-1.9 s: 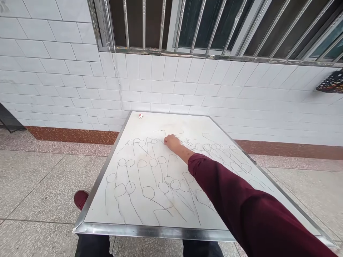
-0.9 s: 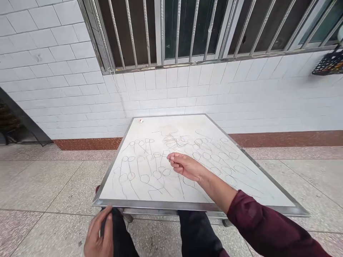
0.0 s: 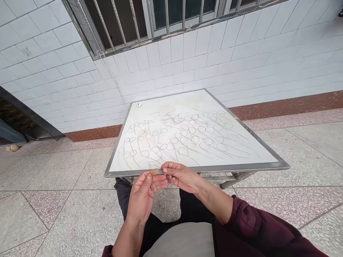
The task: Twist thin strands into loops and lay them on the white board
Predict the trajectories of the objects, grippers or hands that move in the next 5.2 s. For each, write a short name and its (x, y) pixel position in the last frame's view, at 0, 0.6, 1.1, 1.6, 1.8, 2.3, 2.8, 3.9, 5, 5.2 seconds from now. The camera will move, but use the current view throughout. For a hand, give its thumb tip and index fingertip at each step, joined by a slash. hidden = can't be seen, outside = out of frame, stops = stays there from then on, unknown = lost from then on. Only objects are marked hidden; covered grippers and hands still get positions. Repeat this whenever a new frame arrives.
thin wire strand: (160, 172) (157, 178) (151, 186) (149, 187) (151, 189) (145, 198) (163, 179) (160, 172) (158, 180) (159, 177)
left hand: (151, 173)/(156, 172) (148, 180)/(154, 176) (146, 180)/(149, 172) (140, 180)/(134, 163) (143, 184)/(133, 163) (138, 178)/(120, 168) (149, 188)/(144, 171) (143, 186)/(145, 170) (153, 186)/(168, 171) (156, 185)/(167, 173)
right hand: (163, 170)/(163, 170) (160, 177)/(161, 178) (154, 190)/(149, 184) unknown

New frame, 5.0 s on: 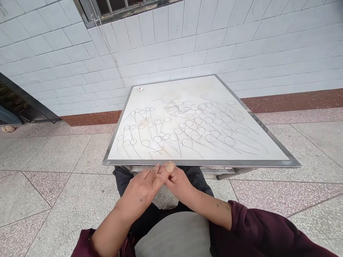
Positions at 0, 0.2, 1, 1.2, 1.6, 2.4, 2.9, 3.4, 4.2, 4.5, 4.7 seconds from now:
thin wire strand: (160, 173) (162, 170) (166, 160) (167, 159) (169, 156) (170, 152) (171, 153) (171, 157) (160, 162) stops
left hand: (155, 179)/(173, 166) (157, 179)/(172, 168) (162, 161)/(144, 147) (164, 160)/(146, 146) (167, 159)/(153, 144) (172, 156)/(159, 141) (174, 158)/(164, 142) (172, 158)/(163, 145) (159, 155)/(147, 143) (157, 153)/(145, 143) (156, 153)/(145, 142)
right hand: (157, 173)/(157, 181) (160, 167)/(161, 174) (169, 159)/(165, 158) (171, 157)/(166, 155) (172, 157)/(168, 153) (176, 152)/(171, 151) (178, 151)/(173, 152) (177, 153)/(169, 153) (162, 165)/(161, 167) (162, 166)/(159, 165) (160, 167)/(159, 165)

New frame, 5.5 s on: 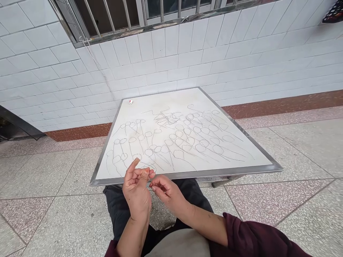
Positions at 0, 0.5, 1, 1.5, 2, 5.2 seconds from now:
thin wire strand: (150, 183) (149, 187) (158, 169) (158, 165) (154, 150) hidden
left hand: (146, 168)/(137, 159) (137, 165)/(126, 157) (155, 170)/(144, 158) (157, 169)/(147, 159) (162, 175)/(154, 165) unknown
right hand: (154, 188)/(152, 189) (163, 205)/(163, 209) (161, 166)/(159, 166) (161, 162)/(159, 163) (158, 143)/(158, 144) (188, 108)/(188, 109)

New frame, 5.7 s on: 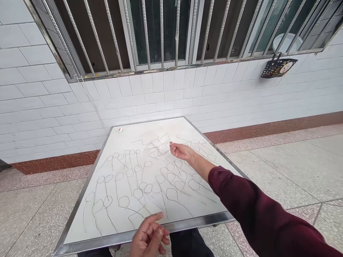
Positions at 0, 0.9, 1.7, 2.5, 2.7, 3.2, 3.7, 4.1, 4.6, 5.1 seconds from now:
thin wire strand: (166, 141) (153, 210) (154, 213) (157, 246) (153, 245) outside outside outside outside (155, 255)
left hand: (158, 217)/(157, 209) (153, 221)/(154, 209) (143, 229)/(148, 203) (144, 236)/(123, 205) (145, 240)/(120, 210) (141, 248)/(114, 224) (145, 253)/(125, 249) (143, 248)/(125, 231) (144, 256)/(127, 236) (146, 254)/(134, 231)
right hand: (171, 144)/(171, 143) (156, 202)/(156, 207) (164, 204)/(159, 206) (153, 226)/(153, 226) (149, 237)/(150, 230) outside/(149, 253) outside/(149, 253) outside outside/(158, 256) (159, 251)/(161, 246)

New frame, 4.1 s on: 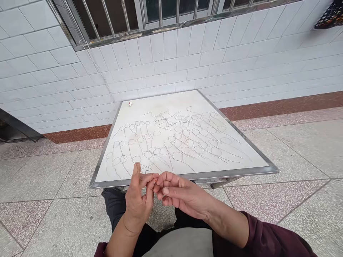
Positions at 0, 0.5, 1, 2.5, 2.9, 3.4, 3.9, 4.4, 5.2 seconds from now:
thin wire strand: (158, 188) (160, 185) (161, 182) (164, 179) (161, 179) (154, 180) (157, 178) (157, 169) (161, 172)
left hand: (152, 181)/(139, 164) (153, 184)/(141, 166) (155, 183)/(145, 163) (150, 182)/(167, 158) (145, 184)/(168, 159) (126, 172)/(146, 149) (144, 177)/(169, 162) (153, 170)/(147, 151) (158, 173)/(145, 158)
right hand: (162, 188)/(160, 185) (164, 184)/(164, 184) (164, 181)/(166, 179) (164, 176)/(162, 181) (167, 179)/(165, 186) (180, 183)/(179, 190) (154, 176)/(154, 177) (162, 167)/(163, 171) (163, 169)/(164, 172)

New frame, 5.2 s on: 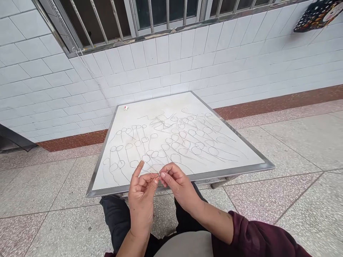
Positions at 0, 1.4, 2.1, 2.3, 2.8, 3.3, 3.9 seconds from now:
thin wire strand: (159, 176) (156, 180) (155, 180) (154, 179) (153, 179) (153, 181) (150, 179)
left hand: (156, 178)/(143, 162) (152, 181)/(141, 168) (151, 181)/(139, 169) (153, 183)/(139, 171) (153, 187)/(141, 174) (156, 190)/(145, 176) (149, 190)/(138, 178)
right hand: (161, 173)/(162, 176) (158, 178)/(159, 178) (158, 180)/(158, 179) (159, 177)/(157, 176) (159, 179)/(157, 178) (158, 178)/(155, 180) (156, 179)/(153, 176)

